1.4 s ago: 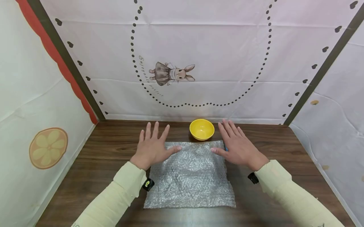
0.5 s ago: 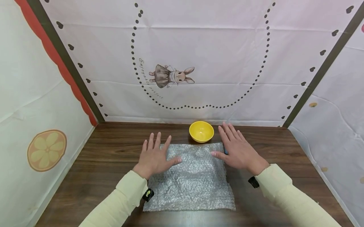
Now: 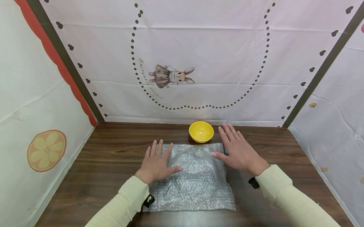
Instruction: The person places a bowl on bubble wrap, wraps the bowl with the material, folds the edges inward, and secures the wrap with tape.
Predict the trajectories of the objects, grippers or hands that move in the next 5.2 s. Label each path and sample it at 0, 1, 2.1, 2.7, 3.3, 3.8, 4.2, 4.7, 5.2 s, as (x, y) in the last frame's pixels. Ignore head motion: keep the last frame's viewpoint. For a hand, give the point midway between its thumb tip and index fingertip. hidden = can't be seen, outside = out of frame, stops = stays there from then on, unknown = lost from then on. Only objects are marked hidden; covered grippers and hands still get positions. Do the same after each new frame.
left hand: (170, 154) (169, 167) unknown

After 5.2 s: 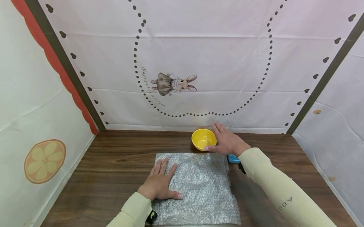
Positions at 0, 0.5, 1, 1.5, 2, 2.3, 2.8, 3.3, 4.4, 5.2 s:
right hand: (201, 136) (201, 136) (198, 135) (195, 137) (193, 138) (193, 139) (193, 139) (194, 139) (193, 136) (193, 135)

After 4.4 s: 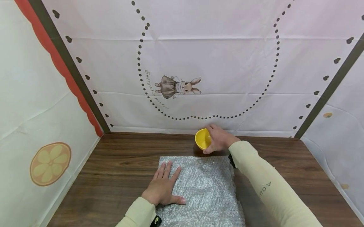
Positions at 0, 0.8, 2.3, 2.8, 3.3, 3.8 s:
yellow bowl: (206, 139) (206, 137) (208, 133) (209, 132) (210, 130) (210, 129)
right hand: (197, 139) (197, 138) (198, 133) (199, 132) stops

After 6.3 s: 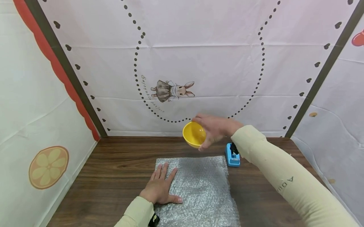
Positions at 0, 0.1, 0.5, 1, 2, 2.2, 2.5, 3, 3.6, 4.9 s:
yellow bowl: (196, 135) (195, 136) (194, 138) (191, 142) (190, 145) (190, 145) (191, 145) (192, 147) (193, 149) (195, 152)
right hand: (187, 135) (187, 135) (185, 138) (182, 142) (181, 147) (181, 147) (182, 147) (183, 148) (184, 150) (186, 152)

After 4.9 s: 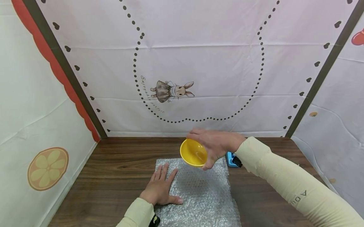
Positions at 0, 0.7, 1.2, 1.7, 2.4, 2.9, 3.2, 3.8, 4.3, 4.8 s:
yellow bowl: (195, 153) (196, 155) (196, 157) (196, 158) (195, 161) (196, 163) (196, 163) (196, 166) stops
right hand: (186, 153) (187, 156) (187, 158) (187, 159) (186, 161) (187, 162) (187, 163) (187, 166) stops

